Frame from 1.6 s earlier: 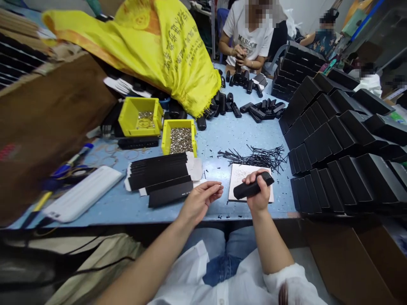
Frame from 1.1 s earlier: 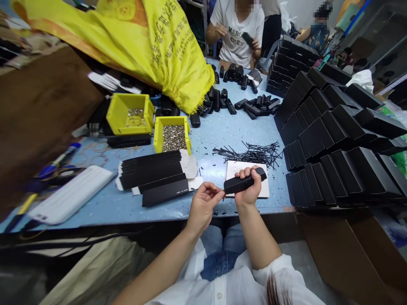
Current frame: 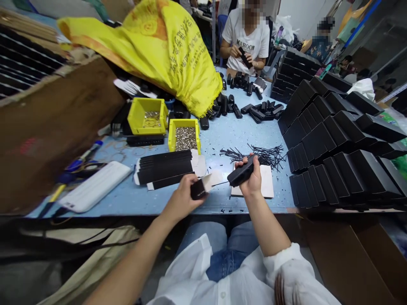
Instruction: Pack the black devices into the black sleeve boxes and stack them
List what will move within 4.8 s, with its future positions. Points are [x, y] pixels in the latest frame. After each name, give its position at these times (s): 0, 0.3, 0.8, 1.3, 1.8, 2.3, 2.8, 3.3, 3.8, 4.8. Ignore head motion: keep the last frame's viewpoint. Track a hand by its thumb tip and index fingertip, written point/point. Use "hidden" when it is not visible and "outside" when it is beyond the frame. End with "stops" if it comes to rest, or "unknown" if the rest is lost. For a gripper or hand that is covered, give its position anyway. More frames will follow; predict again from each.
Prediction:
black oblong device: [242, 172] [220, 170] [204, 182] hidden hidden hidden hidden hidden hidden hidden
black sleeve box: [200, 187] [209, 187] [202, 185] [208, 186] [206, 182] outside outside [392, 183] [389, 185] [392, 179]
left hand: [205, 194]/[198, 180] [210, 195]/[206, 180] [212, 192]/[197, 175] [217, 191]/[205, 167] [217, 189]/[202, 167] unknown
right hand: [256, 156]/[251, 156] [215, 164]/[222, 156] [223, 170]/[222, 162] [209, 181]/[204, 176] [207, 197]/[208, 173] outside outside [405, 186]/[403, 183] outside/[397, 184] outside/[405, 185]

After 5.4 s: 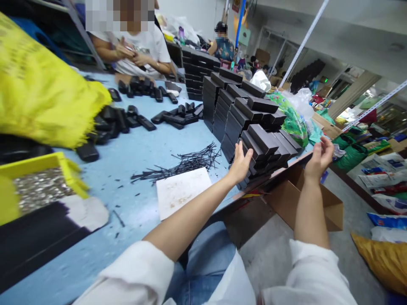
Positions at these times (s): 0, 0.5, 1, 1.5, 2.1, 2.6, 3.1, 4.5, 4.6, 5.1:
black oblong device: [87, 152] [87, 152] [87, 152] [87, 152] [87, 152] [86, 156] [130, 158] [181, 193] [174, 196] [139, 200]
black sleeve box: hidden [43, 255] [65, 284] [112, 248] [112, 236] [73, 254] [73, 254] [48, 239] [22, 252] [77, 274]
left hand: [250, 149]/[241, 142] [53, 255]/[39, 241] [57, 264]/[68, 252] [101, 262]/[104, 240] [118, 232]/[93, 207] [49, 193]/[51, 190] [41, 187]/[48, 187] [77, 234]/[61, 220] [71, 240]/[47, 227] [69, 271]/[69, 264]
right hand: [324, 145]/[326, 138] [163, 228]/[148, 230] [96, 240]/[86, 228] [117, 226]/[118, 218] [95, 230]/[84, 223] [73, 158]/[94, 146] [125, 167]/[128, 152] [180, 175]/[177, 181] [176, 171]/[175, 175] [128, 189]/[129, 192]

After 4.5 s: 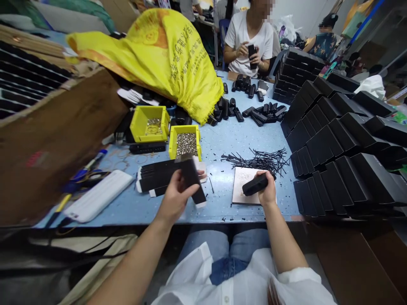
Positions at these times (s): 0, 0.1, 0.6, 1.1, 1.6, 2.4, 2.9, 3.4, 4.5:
black oblong device: [255, 186] [251, 186] [232, 179] [182, 197] hidden hidden hidden hidden hidden
black sleeve box: [192, 180] [187, 184] [201, 215] [184, 201] [206, 194] [209, 192] outside hidden hidden
left hand: [203, 185]/[197, 171] [203, 190]/[195, 174] [200, 211]/[199, 205] [198, 202]/[183, 185] [213, 199]/[206, 185] [219, 191]/[206, 171] unknown
right hand: [264, 173]/[258, 175] [264, 168]/[258, 169] [235, 170]/[230, 169] [207, 184]/[206, 184] [215, 187]/[217, 180] [208, 213]/[216, 178] outside [218, 162]/[216, 157] [247, 142]/[250, 136]

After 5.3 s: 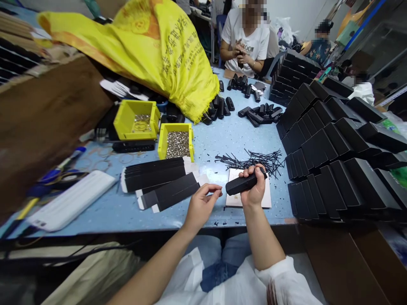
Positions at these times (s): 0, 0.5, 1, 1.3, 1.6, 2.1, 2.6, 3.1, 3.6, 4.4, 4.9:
black oblong device: [245, 182] [243, 184] [255, 184] [256, 193] [256, 193] [256, 193] [252, 191] [229, 185] [202, 189] hidden hidden
black sleeve box: [176, 191] [176, 191] [178, 191] [204, 216] [203, 207] [212, 210] [198, 207] [202, 193] [201, 193] [207, 192] outside
left hand: [222, 192]/[222, 190] [227, 195]/[219, 194] [185, 194]/[180, 184] [214, 205]/[217, 204] [210, 221]/[206, 191] [222, 216]/[212, 185] [195, 191]/[193, 178] [203, 199]/[192, 185] [208, 198]/[196, 176] [216, 196]/[200, 169] unknown
right hand: [257, 168]/[258, 168] [254, 169]/[256, 169] [254, 174]/[257, 171] [226, 193]/[225, 181] [217, 210]/[220, 208] [217, 205]/[209, 192] [254, 198]/[244, 190] [208, 197]/[223, 172] [225, 159]/[224, 154] [207, 191]/[202, 180] outside

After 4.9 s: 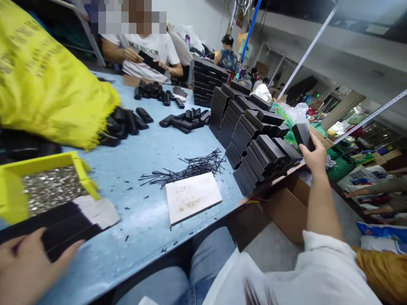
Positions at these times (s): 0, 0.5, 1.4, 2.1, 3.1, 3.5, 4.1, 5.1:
black oblong device: hidden hidden [147, 157] [177, 191] [187, 190] [187, 190] [187, 190] [105, 238]
black sleeve box: hidden hidden hidden [37, 261] [118, 256] [126, 243] [135, 245] [112, 243]
right hand: [297, 147]/[307, 135] [219, 168]/[215, 165] [155, 165]/[155, 159] [189, 174]/[193, 176] [146, 216]/[141, 205] [148, 219]/[148, 218] [159, 220]/[140, 213] [136, 185]/[137, 186]

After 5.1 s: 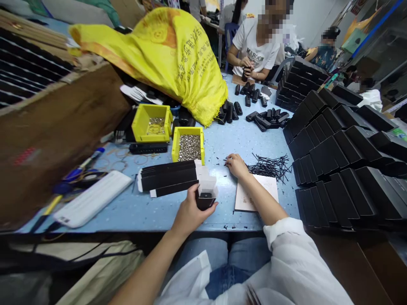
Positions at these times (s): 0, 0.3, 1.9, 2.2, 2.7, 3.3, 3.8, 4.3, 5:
black sleeve box: [205, 198] [213, 195] hidden hidden hidden hidden hidden hidden hidden
black oblong device: hidden hidden hidden hidden [262, 123] [256, 173] [252, 189] [267, 190] [275, 193]
black sleeve box: hidden hidden hidden hidden hidden [178, 194] [178, 194] [180, 201] [224, 211]
thin black tie: [226, 161] [224, 180] hidden hidden hidden hidden hidden hidden hidden
left hand: [215, 201]/[200, 183] [219, 201]/[208, 179] unknown
right hand: [225, 162]/[224, 163] [229, 174]/[228, 167] unknown

